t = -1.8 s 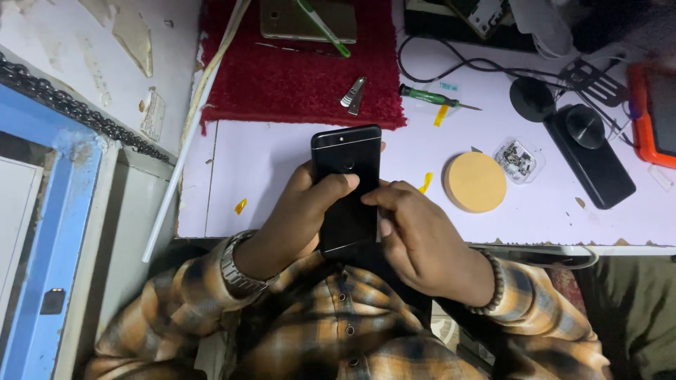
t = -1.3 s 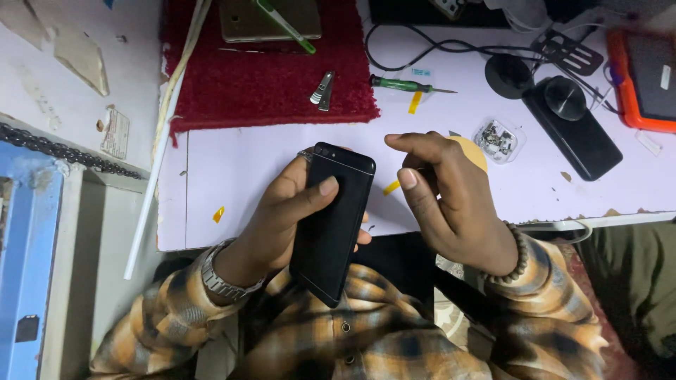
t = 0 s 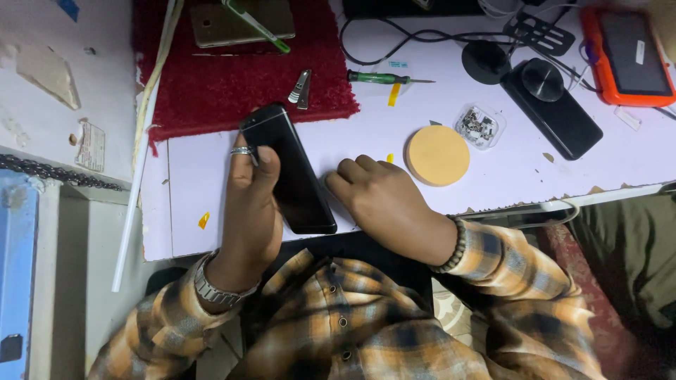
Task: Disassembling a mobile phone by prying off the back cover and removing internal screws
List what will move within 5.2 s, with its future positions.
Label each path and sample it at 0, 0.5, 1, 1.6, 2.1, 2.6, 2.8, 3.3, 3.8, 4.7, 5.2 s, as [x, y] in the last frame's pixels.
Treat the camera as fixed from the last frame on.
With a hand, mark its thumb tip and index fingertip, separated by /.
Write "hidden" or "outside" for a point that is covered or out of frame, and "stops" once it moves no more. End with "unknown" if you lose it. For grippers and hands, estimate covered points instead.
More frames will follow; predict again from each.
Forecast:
black smartphone: [290, 171] [285, 182] [305, 196] [314, 162] [272, 143] [283, 145] [286, 148] [281, 147] [280, 140] [270, 138] [263, 149]
small scalpel blade: hidden [324, 177] [329, 181] [336, 185] stops
left hand: [265, 141]/[260, 117] [260, 143]/[274, 144] [299, 145]/[307, 149] [213, 150]/[292, 122] [300, 169]/[278, 133] [298, 179]/[297, 141] [301, 186]/[298, 145] [310, 187]/[286, 138] [315, 185]/[276, 144] [304, 175]/[266, 137] [306, 181]/[251, 140]
right hand: [339, 184]/[334, 181] [334, 186]/[337, 186] [332, 180]/[330, 156] [346, 172]/[352, 157] [337, 207]/[316, 177] [333, 213]/[327, 199] [333, 218]/[328, 208] [334, 216]/[329, 202] [333, 208]/[329, 197] [328, 197]/[322, 192] [326, 199]/[320, 191]

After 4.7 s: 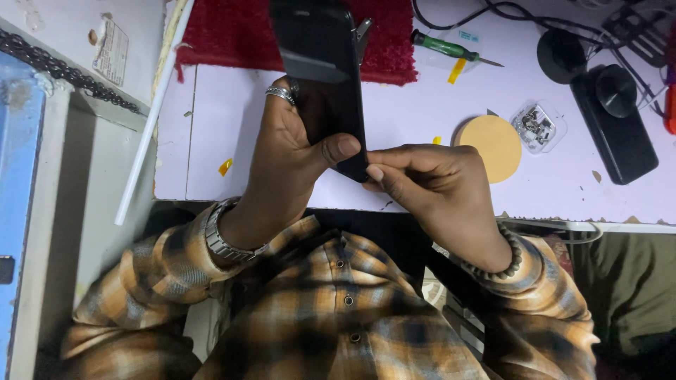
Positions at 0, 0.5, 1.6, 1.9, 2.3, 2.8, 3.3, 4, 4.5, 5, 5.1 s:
black smartphone: [323, 87] [313, 98] [257, 113] [253, 111] [264, 101] [308, 117] [321, 118] [310, 114] [316, 114] [310, 114] [311, 116]
long thin metal tweezers: outside outside outside outside outside outside [439, 143] [404, 92] stops
left hand: [357, 139]/[316, 84] [358, 147]/[299, 85] [301, 146]/[254, 98] [302, 142]/[254, 101] [305, 135]/[264, 98] [327, 142]/[306, 109] [350, 146]/[321, 122] [349, 144]/[316, 114] [349, 144]/[315, 120] [341, 150]/[317, 110] [342, 150]/[317, 112]
right hand: [373, 170]/[366, 162] [368, 170]/[364, 161] [347, 5]/outside [347, 13]/outside [304, 1]/outside [400, 41]/outside [431, 151]/[426, 148] [644, 14]/outside unknown

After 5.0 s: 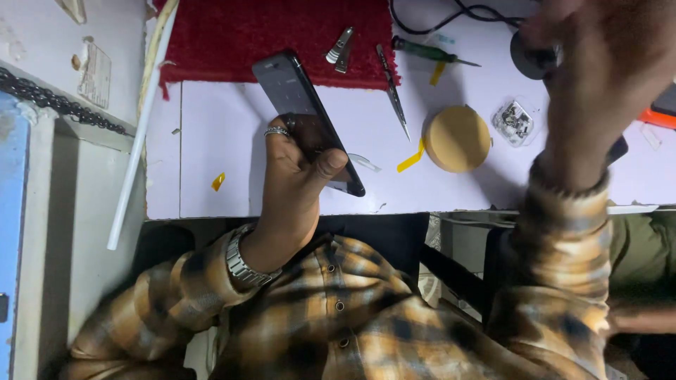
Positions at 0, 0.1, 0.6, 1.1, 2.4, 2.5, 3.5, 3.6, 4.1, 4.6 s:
left hand: [341, 155]/[312, 117] [341, 155]/[313, 118] [339, 156]/[309, 127] stops
right hand: [570, 34]/[568, 34] [430, 105]/[443, 109] [378, 171]/[373, 169] [375, 171]/[375, 167] [375, 173]/[367, 167] [374, 173]/[366, 169] [365, 173]/[357, 170] [367, 174]/[358, 169] [385, 172]/[380, 170] [373, 174]/[367, 171]

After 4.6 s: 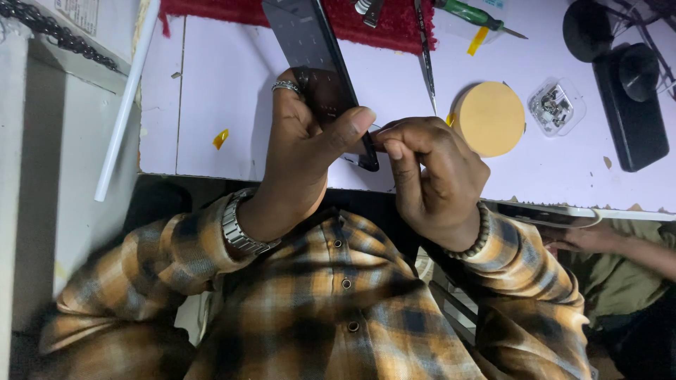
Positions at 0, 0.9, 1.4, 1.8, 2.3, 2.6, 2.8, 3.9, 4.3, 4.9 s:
black smartphone: [319, 78] [318, 78] [318, 77] [318, 75] [316, 74] [305, 73] [300, 82] [314, 64] [335, 58] [347, 57]
SIM ejector pin: [373, 135] [371, 134] [372, 133] [389, 115] [407, 96] stops
left hand: [365, 116]/[332, 85] [365, 115]/[331, 88] [367, 114]/[332, 89] [367, 119]/[323, 75] [372, 116]/[309, 70] [367, 119]/[301, 72] [367, 124]/[294, 76] [374, 107]/[295, 64] [369, 109]/[298, 47] [369, 115]/[314, 61]
right hand: [399, 143]/[391, 140] [389, 144]/[386, 138] [395, 145]/[389, 140] [424, 84]/[416, 76] [391, 145]/[385, 138] [385, 144]/[381, 140] [382, 139]/[383, 144] [380, 137]/[386, 134] [364, 141]/[371, 147] [364, 144]/[371, 154]

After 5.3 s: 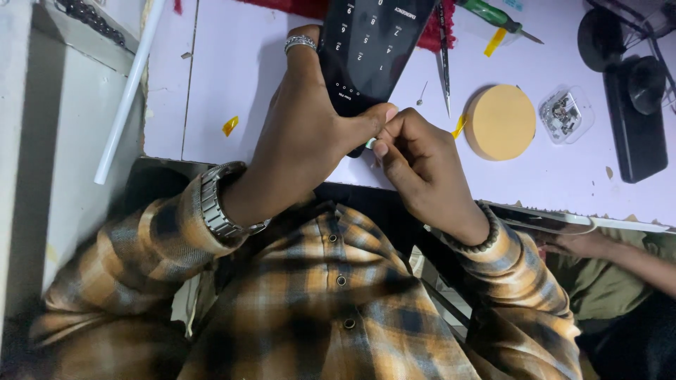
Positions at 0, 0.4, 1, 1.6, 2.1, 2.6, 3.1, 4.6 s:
black smartphone: [370, 51] [369, 53] [364, 53] [360, 51] [314, 44] [280, 21] [274, 21] [310, 50]
SIM tray with green card: [371, 142] [372, 142] [374, 142] [372, 138] [372, 131] [356, 78] [349, 71] [349, 71]
left hand: [385, 109]/[332, 44] [387, 107]/[332, 50] [387, 102]/[328, 44] [386, 99]/[319, 62] [354, 69]/outside [338, 27]/outside [338, 27]/outside [361, 78]/[327, 63]
right hand: [380, 143]/[386, 154] [381, 141]/[385, 152] [384, 139]/[390, 149] [385, 137]/[392, 147] [387, 131]/[392, 141] [371, 74]/[379, 95] [363, 63]/[380, 91] [400, 149]/[384, 163]

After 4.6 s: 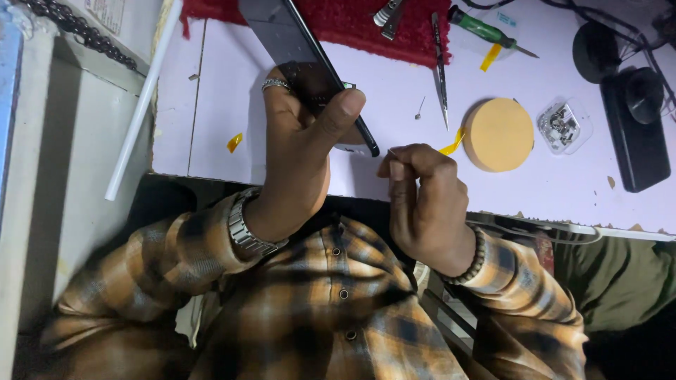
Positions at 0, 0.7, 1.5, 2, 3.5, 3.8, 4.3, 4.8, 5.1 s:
small scalpel blade: [390, 154] [380, 157] [380, 155] [377, 155] [381, 154] [380, 156] [383, 158] [388, 147] [379, 145]
left hand: [356, 95]/[324, 81] [354, 95]/[320, 77] [359, 108]/[302, 81] [358, 109]/[306, 83] [368, 113]/[304, 82] [375, 117]/[310, 78] [378, 117]/[312, 66] [354, 107]/[311, 74] [360, 113]/[311, 66]
right hand: [398, 161]/[383, 174] [383, 163]/[370, 170] [383, 169]/[390, 160] [387, 169]/[381, 153] [390, 166]/[390, 158] [394, 164]/[387, 153] [396, 163]/[396, 155] [413, 160]/[398, 154] [394, 162]/[394, 158]

